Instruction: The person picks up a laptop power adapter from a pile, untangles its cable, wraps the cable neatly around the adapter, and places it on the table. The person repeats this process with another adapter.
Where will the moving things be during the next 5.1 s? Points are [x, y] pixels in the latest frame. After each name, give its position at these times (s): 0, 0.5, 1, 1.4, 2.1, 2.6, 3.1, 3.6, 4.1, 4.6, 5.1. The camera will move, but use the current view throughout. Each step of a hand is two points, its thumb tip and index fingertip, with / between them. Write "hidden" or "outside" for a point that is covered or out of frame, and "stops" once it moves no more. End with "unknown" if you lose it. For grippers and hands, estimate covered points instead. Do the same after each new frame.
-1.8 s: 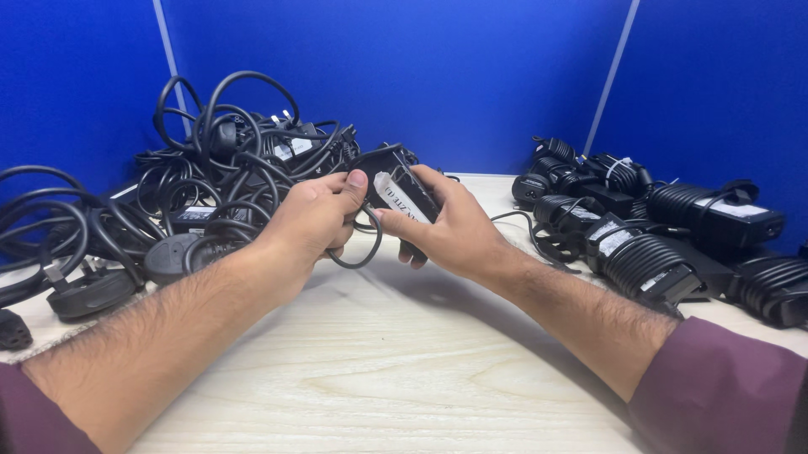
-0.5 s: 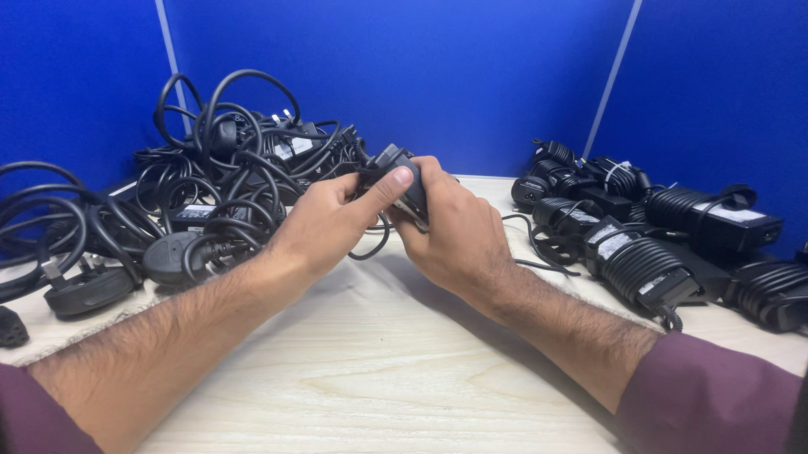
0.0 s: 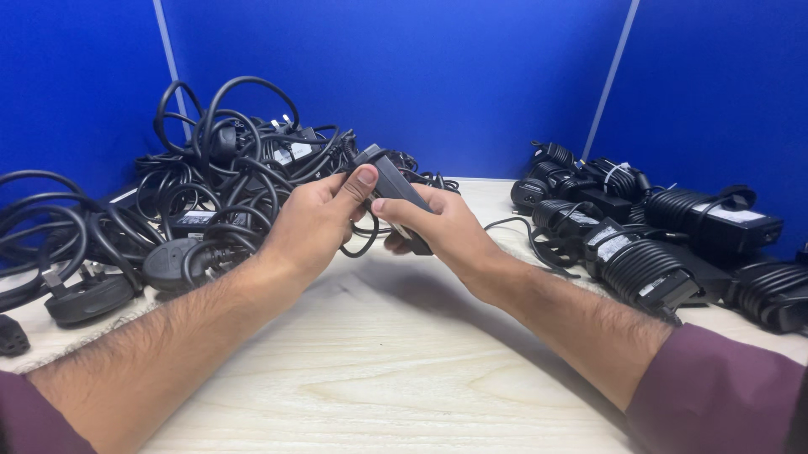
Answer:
black laptop power adapter with cable: [398, 198] [403, 203] [403, 195] [405, 185] [399, 182] [412, 168] [402, 177] [406, 202] [400, 194] [411, 189] [398, 193]
left hand: [371, 167]/[374, 216] [362, 159]/[373, 202] [364, 165]/[370, 217] [370, 156]/[370, 209] [386, 190]/[390, 208] [387, 242]/[390, 208] [371, 170]/[382, 208] [382, 185]/[385, 211] [374, 193]/[373, 221] [377, 165]/[378, 222] [371, 168]/[364, 231]
right hand: [372, 198]/[368, 211] [383, 192]/[382, 213] [376, 202]/[394, 188] [376, 197]/[399, 170] [391, 196]/[408, 166] [399, 188]/[431, 146] [378, 205]/[405, 153] [384, 219]/[388, 213] [378, 223]/[400, 206] [393, 215]/[421, 190] [390, 222]/[413, 187]

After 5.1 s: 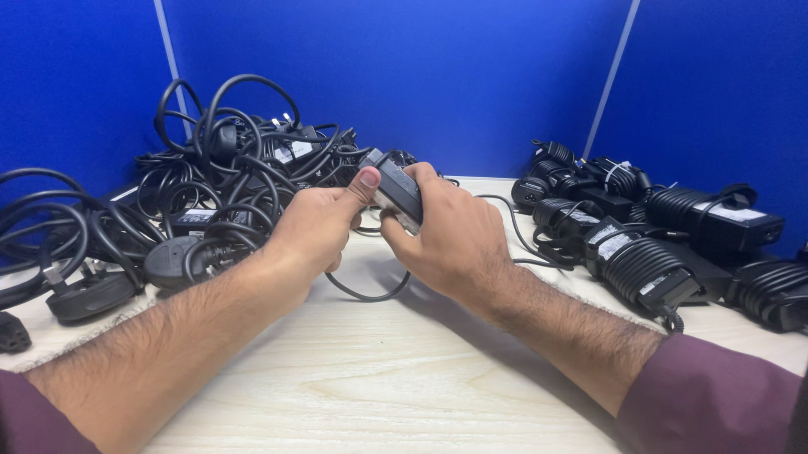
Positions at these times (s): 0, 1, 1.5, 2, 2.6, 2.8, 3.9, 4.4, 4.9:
black laptop power adapter with cable: [398, 192] [391, 188] [399, 193] [405, 202] [400, 206] [398, 201] [399, 206] [403, 224] [396, 213]
left hand: [370, 166]/[364, 229] [365, 166]/[377, 212] [369, 181]/[377, 222] [380, 175]/[376, 224] [371, 163]/[370, 211] [368, 163]/[368, 205] [374, 174]/[379, 230] [361, 175]/[366, 229] [371, 178]/[379, 223]
right hand: [390, 220]/[412, 186] [372, 210]/[387, 188] [387, 222]/[422, 190] [379, 235]/[405, 211] [377, 210]/[386, 202] [372, 209]/[385, 196] [400, 228]/[412, 184] [399, 201]/[390, 235] [377, 211]/[392, 234]

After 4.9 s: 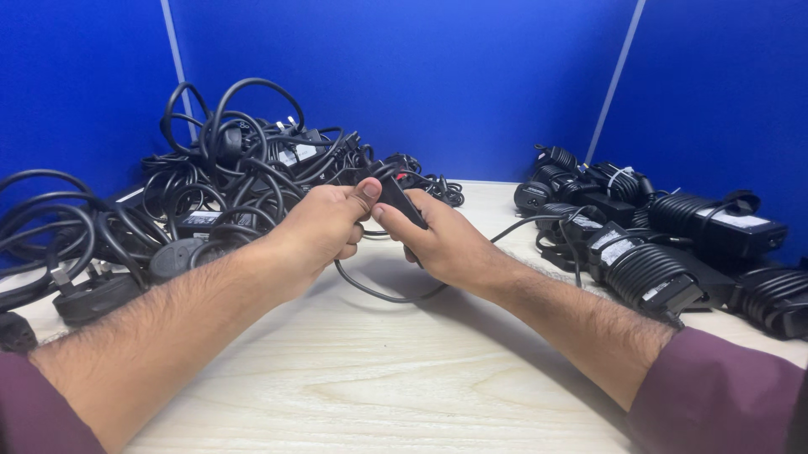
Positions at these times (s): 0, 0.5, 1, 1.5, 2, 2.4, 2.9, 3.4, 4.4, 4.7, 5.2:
black laptop power adapter with cable: [400, 212] [404, 207] [408, 198] [408, 203] [402, 194] [408, 193] [398, 202] [404, 230] [420, 239] [418, 239] [413, 237]
left hand: [376, 177]/[383, 222] [374, 192]/[388, 228] [376, 190]/[393, 218] [371, 184]/[388, 211] [365, 193]/[383, 223] [371, 197]/[393, 223] [388, 178]/[403, 233] [384, 182]/[376, 234] [409, 214]/[408, 218] [404, 215]/[401, 218] [401, 206]/[407, 224]
right hand: [381, 210]/[396, 233] [385, 224]/[410, 212] [388, 224]/[419, 180] [384, 227]/[397, 203] [381, 226]/[410, 180] [393, 221]/[429, 189] [397, 232]/[419, 193] [395, 192]/[387, 185] [444, 165]/[409, 200] [427, 165]/[397, 208] [423, 180]/[394, 221]

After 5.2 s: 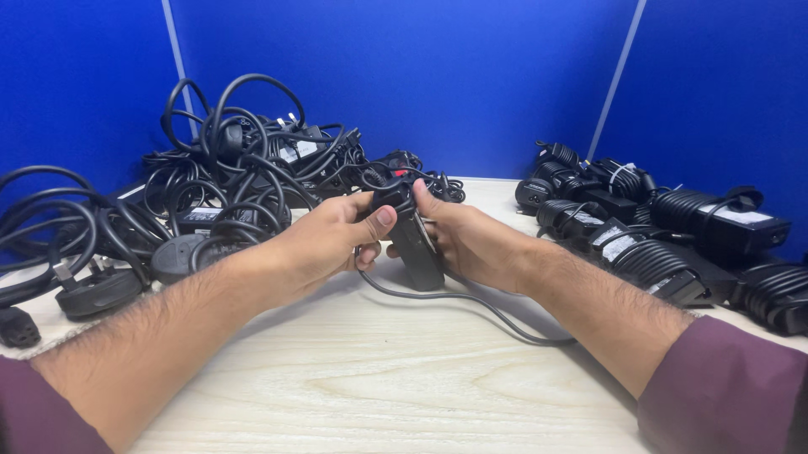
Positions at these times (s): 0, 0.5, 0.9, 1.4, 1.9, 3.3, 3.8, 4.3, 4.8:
black laptop power adapter with cable: [412, 237] [409, 227] [406, 221] [408, 207] [403, 211] [376, 203] [374, 203] [397, 235] [401, 241]
left hand: [399, 206]/[405, 224] [384, 194]/[396, 216] [364, 207]/[380, 233] [364, 217]/[382, 227] [389, 177]/[405, 225] [362, 187]/[357, 202] [372, 199]/[362, 196] [385, 229]/[387, 221] [387, 244]/[385, 207]
right hand: [421, 181]/[392, 221] [402, 214]/[388, 208] [379, 227]/[411, 192] [387, 232]/[407, 185] [384, 240]/[388, 176] [434, 166]/[435, 186] [382, 222]/[380, 213] [394, 222]/[402, 197] [390, 218]/[383, 203]

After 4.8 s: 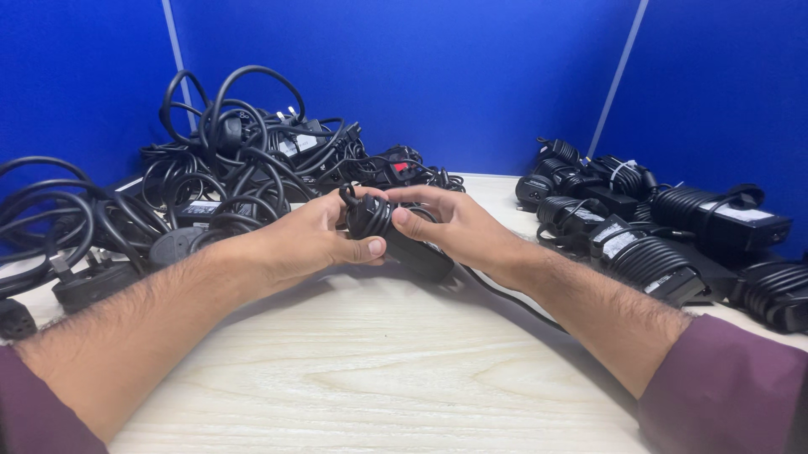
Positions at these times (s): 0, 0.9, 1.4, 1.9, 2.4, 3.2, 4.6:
black laptop power adapter with cable: [403, 238] [397, 249] [394, 264] [393, 270] [393, 250] [394, 266] [395, 245]
left hand: [389, 241]/[387, 204] [398, 196]/[369, 192] [398, 189]/[389, 227] [392, 203]/[378, 240] [379, 181]/[366, 193] [419, 224]/[353, 257] [367, 203]/[393, 194]
right hand: [393, 215]/[385, 201] [370, 241]/[383, 202] [365, 242]/[383, 194] [380, 225]/[382, 211] [373, 212]/[380, 218] [373, 232]/[399, 233] [406, 240]/[396, 232]

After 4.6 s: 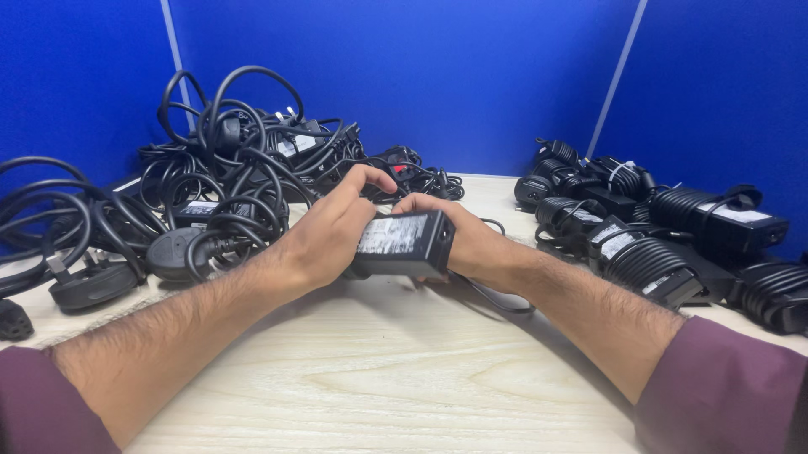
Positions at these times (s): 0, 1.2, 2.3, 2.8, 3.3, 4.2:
black laptop power adapter with cable: [393, 245] [384, 172] [361, 176] [368, 185] [363, 179] [371, 179]
left hand: [365, 203]/[391, 193] [382, 176]/[361, 196] [386, 176]/[350, 195] [395, 193]/[391, 203] [393, 190]/[375, 199] [362, 182]/[375, 198]
right hand: [404, 240]/[394, 231] [384, 203]/[377, 210] [374, 213]/[379, 244] [351, 229]/[413, 247] [355, 242]/[416, 265] [395, 181]/[408, 237]

